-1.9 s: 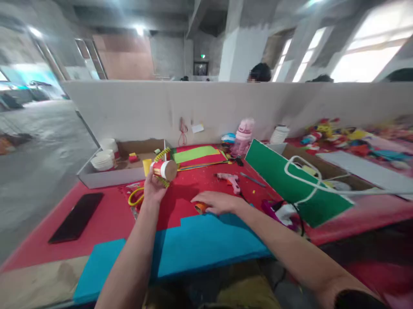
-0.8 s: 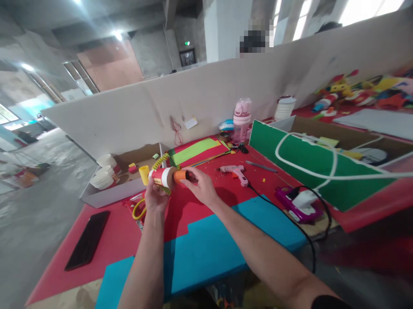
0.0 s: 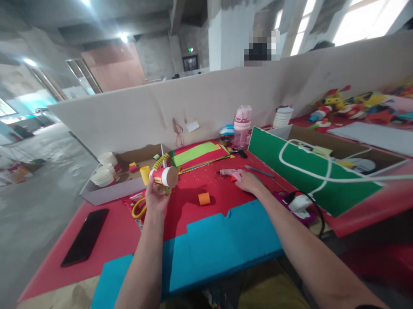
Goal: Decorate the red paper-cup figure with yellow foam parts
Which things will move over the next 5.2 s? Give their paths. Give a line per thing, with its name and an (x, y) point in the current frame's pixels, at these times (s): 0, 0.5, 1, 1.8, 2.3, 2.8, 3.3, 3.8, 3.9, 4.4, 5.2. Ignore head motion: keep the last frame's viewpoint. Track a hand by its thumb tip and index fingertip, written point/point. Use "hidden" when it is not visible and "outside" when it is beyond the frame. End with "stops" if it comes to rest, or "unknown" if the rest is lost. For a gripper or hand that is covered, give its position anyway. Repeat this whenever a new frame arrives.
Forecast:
pink hot glue gun: (234, 174) (219, 164) (200, 174) (197, 175) (196, 176) (195, 177) (195, 178) stops
right hand: (237, 182)/(236, 178) (215, 170)/(212, 172) (195, 180)/(192, 187) (193, 180)/(193, 189) (191, 181)/(192, 191) (191, 183)/(193, 193) (191, 185)/(192, 196) (191, 186)/(192, 198) stops

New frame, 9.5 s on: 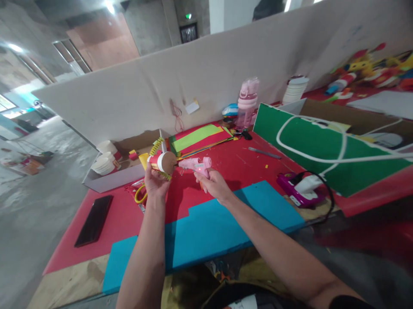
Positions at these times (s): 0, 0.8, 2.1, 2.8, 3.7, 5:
short orange tube: hidden hidden (206, 182) (192, 163) (191, 167) (187, 164)
pink hot glue gun: (198, 165) (198, 167) (238, 157) stops
left hand: (149, 162)/(159, 156) (150, 162)/(160, 157) (147, 162)/(156, 156) (149, 161)/(157, 156) (153, 162)/(157, 157) (160, 161)/(165, 156)
right hand: (194, 172)/(197, 182) (193, 174)/(194, 183) (235, 155)/(247, 159) (194, 163)/(190, 157) (188, 171)/(191, 160) (187, 168)/(190, 160)

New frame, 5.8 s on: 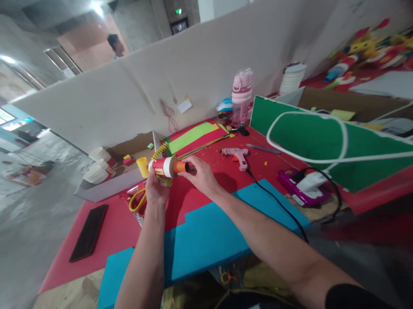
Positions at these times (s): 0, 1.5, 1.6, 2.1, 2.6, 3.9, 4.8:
left hand: (152, 167)/(158, 160) (158, 170)/(159, 165) (158, 170)/(159, 166) (158, 169)/(160, 166) (157, 169)/(160, 166) (158, 169)/(161, 168) (172, 171)/(164, 166)
right hand: (179, 172)/(181, 164) (180, 176)/(182, 171) (181, 177)/(182, 171) (181, 176)/(183, 170) (180, 177)/(183, 171) (179, 177)/(183, 171) (197, 170)/(188, 161)

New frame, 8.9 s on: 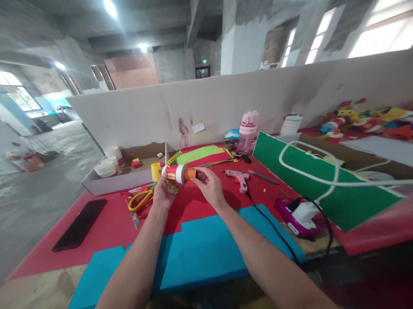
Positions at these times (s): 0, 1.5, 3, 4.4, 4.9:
red and white paper-cup figure: (175, 173) (174, 174) (177, 183) stops
short orange tube: (190, 173) (192, 177) (201, 181) (197, 183) (197, 183)
left hand: (167, 172)/(171, 169) (167, 172)/(168, 167) (181, 181)/(174, 175) (150, 157)/(150, 156) unknown
right hand: (193, 178)/(194, 169) (194, 175)/(194, 174) (200, 185)/(202, 180) (213, 184)/(214, 190) (192, 206)/(195, 213)

